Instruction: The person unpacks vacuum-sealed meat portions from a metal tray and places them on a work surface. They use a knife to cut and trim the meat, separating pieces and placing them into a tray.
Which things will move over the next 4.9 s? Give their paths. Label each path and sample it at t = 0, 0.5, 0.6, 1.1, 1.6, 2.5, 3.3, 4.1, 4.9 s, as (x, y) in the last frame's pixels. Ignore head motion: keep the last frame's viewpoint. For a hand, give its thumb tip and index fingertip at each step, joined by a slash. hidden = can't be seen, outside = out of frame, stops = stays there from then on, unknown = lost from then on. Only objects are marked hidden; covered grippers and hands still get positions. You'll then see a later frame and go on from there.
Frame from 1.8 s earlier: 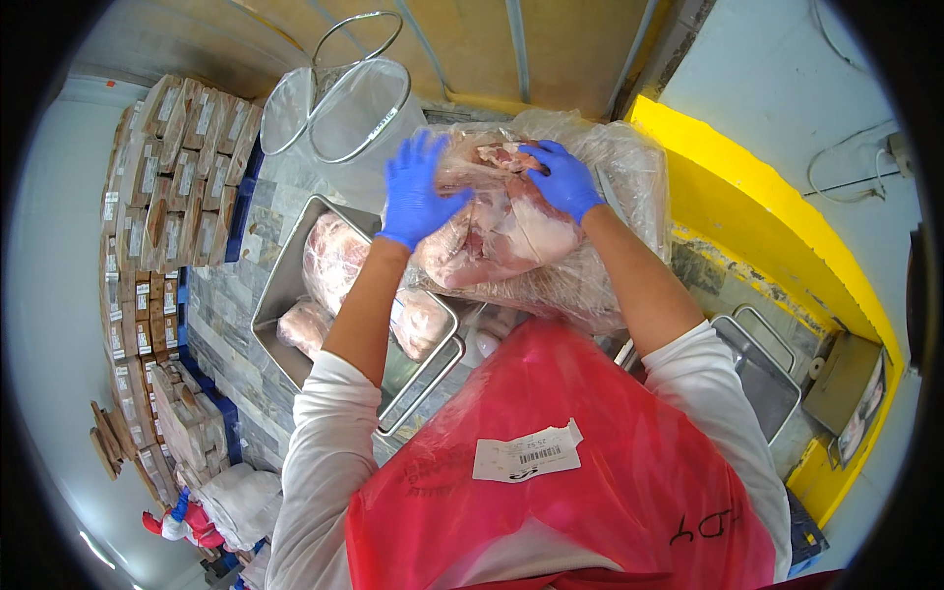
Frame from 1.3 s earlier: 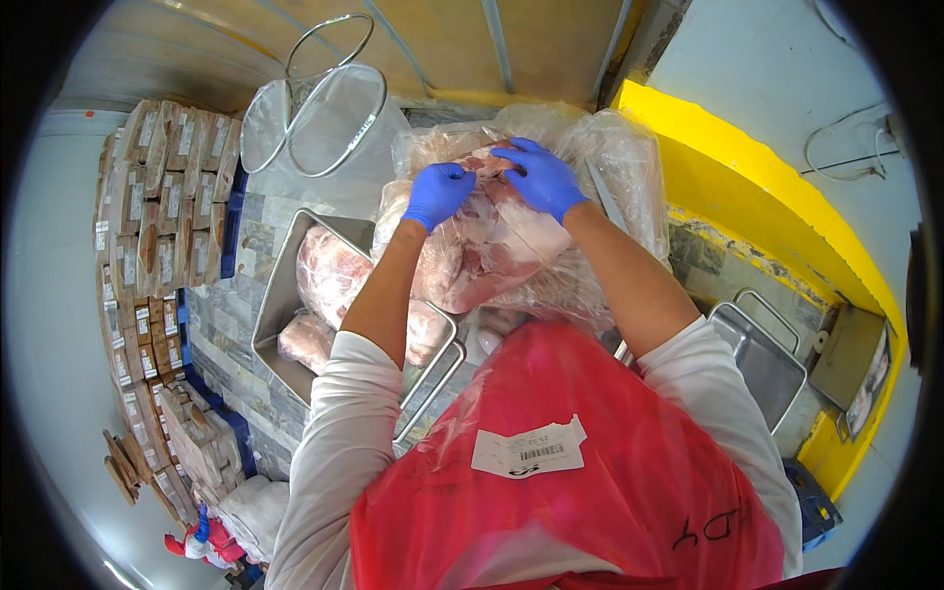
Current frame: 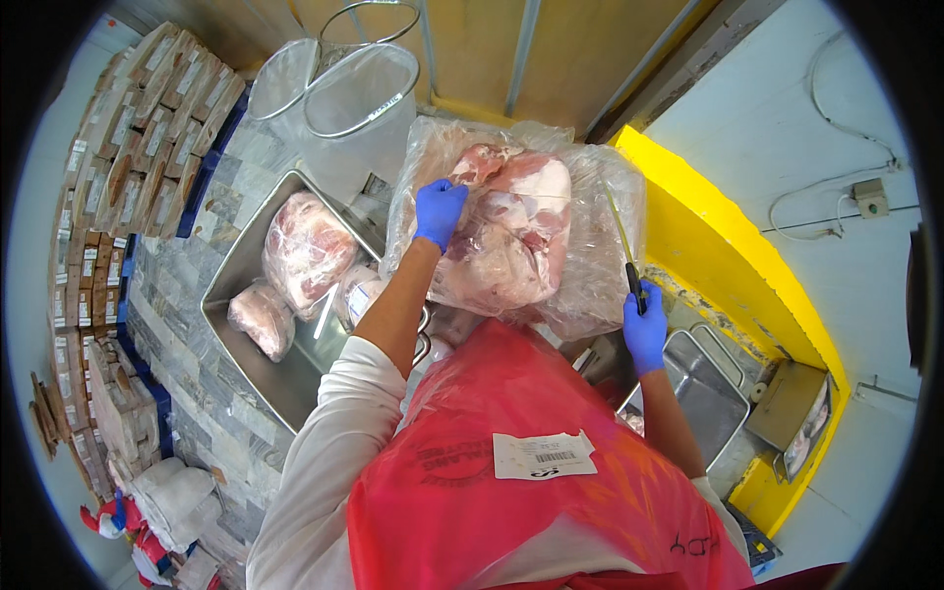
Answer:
large plastic-wrapped cut of raw meat: (501, 226) (512, 221) (510, 220) (511, 223) (511, 215) (508, 210) (505, 208) (493, 195) (500, 206)
black-handled butcher knife: (625, 251) (522, 272) (506, 266) (436, 209) (478, 254) (533, 224) (488, 232) (528, 251) (533, 222)
left hand: (465, 188)/(455, 202) (475, 190)/(469, 206) (478, 189)/(473, 205) (487, 193)/(482, 208) (483, 197)/(477, 211) (472, 204)/(473, 213) (488, 217)/(487, 220) (479, 217)/(473, 228) (468, 195)/(470, 209)
right hand: (630, 297)/(640, 285) (601, 294)/(597, 264) (599, 280)/(594, 253) (531, 190)/(546, 186) (567, 276)/(573, 249) (586, 222)/(582, 209) (560, 257)/(554, 227) (548, 287)/(546, 253) (574, 225)/(564, 211)

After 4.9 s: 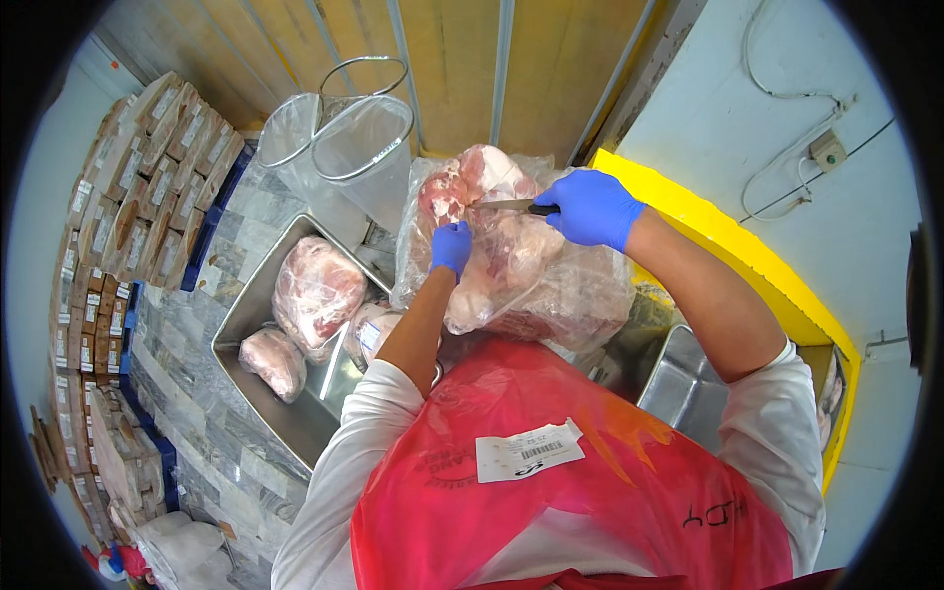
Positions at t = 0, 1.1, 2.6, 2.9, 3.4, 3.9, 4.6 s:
large plastic-wrapped cut of raw meat: (490, 229) (488, 225) (476, 233) (479, 238) (489, 243) (486, 248) (484, 251)
black-handled butcher knife: (519, 205) (520, 250) hidden hidden (600, 273) stops
left hand: (460, 221)/(464, 235) (461, 236)/(456, 246) (437, 246)/(433, 248) (443, 250)/(440, 251) (438, 230)/(442, 229) (425, 252)/(433, 254) (455, 215)/(434, 220)
right hand: (555, 217)/(545, 209) (541, 287)/(537, 261) (450, 214)/(427, 199) (445, 218)/(426, 202) (458, 205)/(453, 183) (458, 204)/(458, 182) (475, 193)/(472, 176)

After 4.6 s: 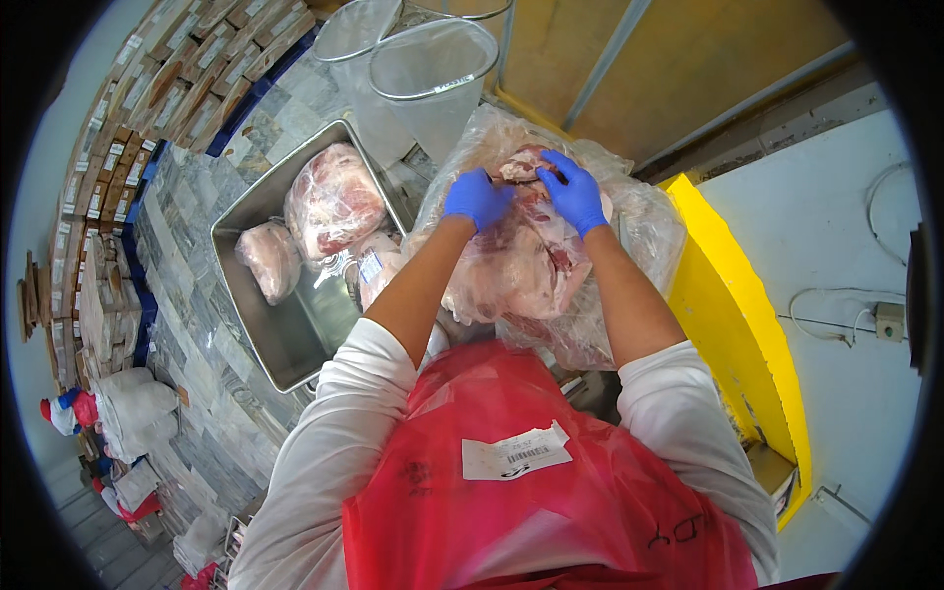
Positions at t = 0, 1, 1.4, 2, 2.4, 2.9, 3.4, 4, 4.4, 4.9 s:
large plastic-wrapped cut of raw meat: (521, 239) (531, 248) (532, 249) (536, 251) (533, 251) (536, 251) (535, 250) (533, 247) (529, 253) (524, 250)
left hand: (505, 189)/(481, 182) (490, 197)/(481, 199) (509, 193)/(491, 193) (492, 196)/(481, 192) (503, 197)/(500, 196) (503, 192)/(502, 191) (499, 196)/(503, 197) stops
right hand: (535, 174)/(540, 154) (505, 176)/(524, 155) (513, 173)/(532, 154) (515, 176)/(528, 157) (518, 178)/(528, 157) (520, 181)/(532, 157) (521, 182)/(535, 157) (511, 196)/(525, 157) stops

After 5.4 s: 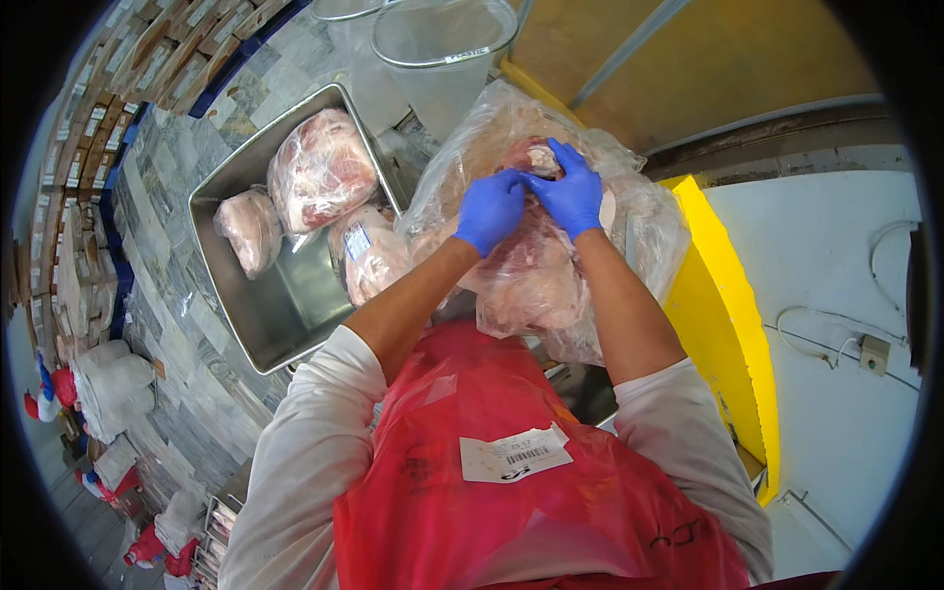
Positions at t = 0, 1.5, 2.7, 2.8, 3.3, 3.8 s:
large plastic-wrapped cut of raw meat: (535, 239) (545, 222) stops
right hand: (522, 176)/(551, 142) (600, 284)/(620, 265) (524, 287)/(538, 246) stops

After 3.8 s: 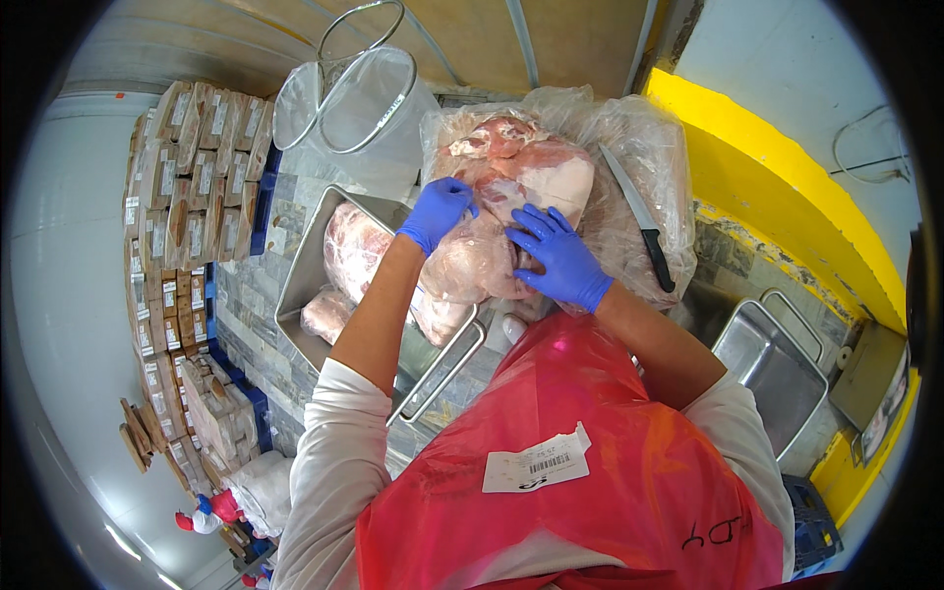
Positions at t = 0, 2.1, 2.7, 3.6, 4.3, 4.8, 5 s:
large plastic-wrapped cut of raw meat: (507, 206) (529, 193) (527, 188) (519, 194) (526, 194) (527, 190) (522, 187)
black-handled butcher knife: (639, 212) (645, 229) (579, 243) (462, 208) (570, 218) (514, 234) (487, 235)
left hand: (471, 191)/(473, 195) (471, 187)/(462, 182) (477, 179)/(466, 171) stops
right hand: (521, 273)/(512, 231) (660, 278)/(669, 273) (657, 295)/(657, 264) (521, 197)/(513, 185) (640, 255)/(624, 226) (601, 255)/(577, 226) (572, 249)/(550, 224)

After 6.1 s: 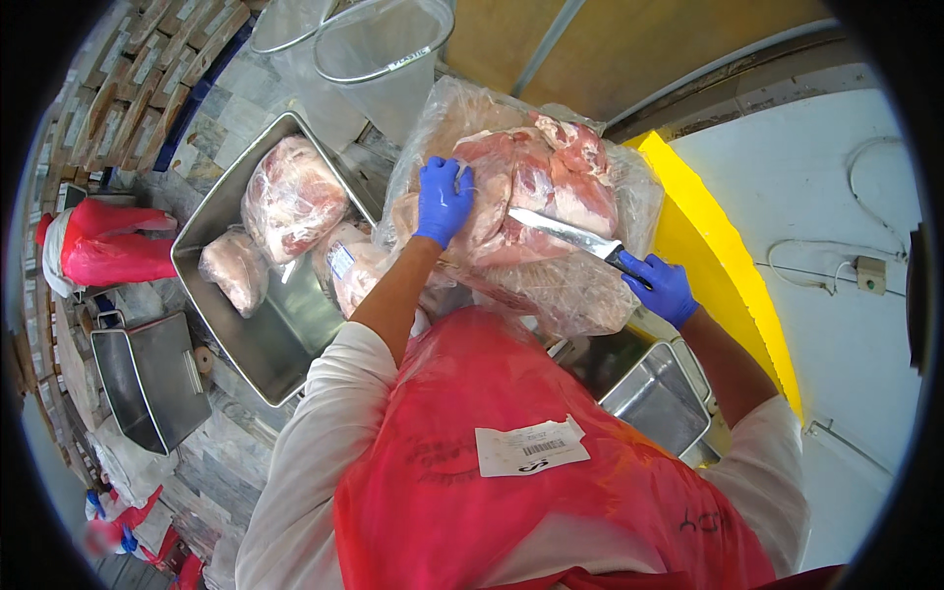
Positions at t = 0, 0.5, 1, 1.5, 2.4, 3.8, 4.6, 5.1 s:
black-handled butcher knife: (587, 240) (592, 268) (585, 254) (588, 249) (563, 241) (605, 243) stops
left hand: (467, 174)/(461, 170) (472, 176)/(463, 171) (477, 176)/(467, 173) (476, 186)/(469, 185) (458, 183)/(451, 186) (498, 199)/(486, 191) (498, 267)/(505, 210) (509, 247)/(511, 235)
right hand: (627, 279)/(620, 258) (637, 322)/(626, 293) (627, 309)/(612, 277) (633, 291)/(616, 261) (608, 277)/(585, 252) (574, 284)/(598, 260) (552, 206)/(547, 207) (546, 211)/(535, 209)

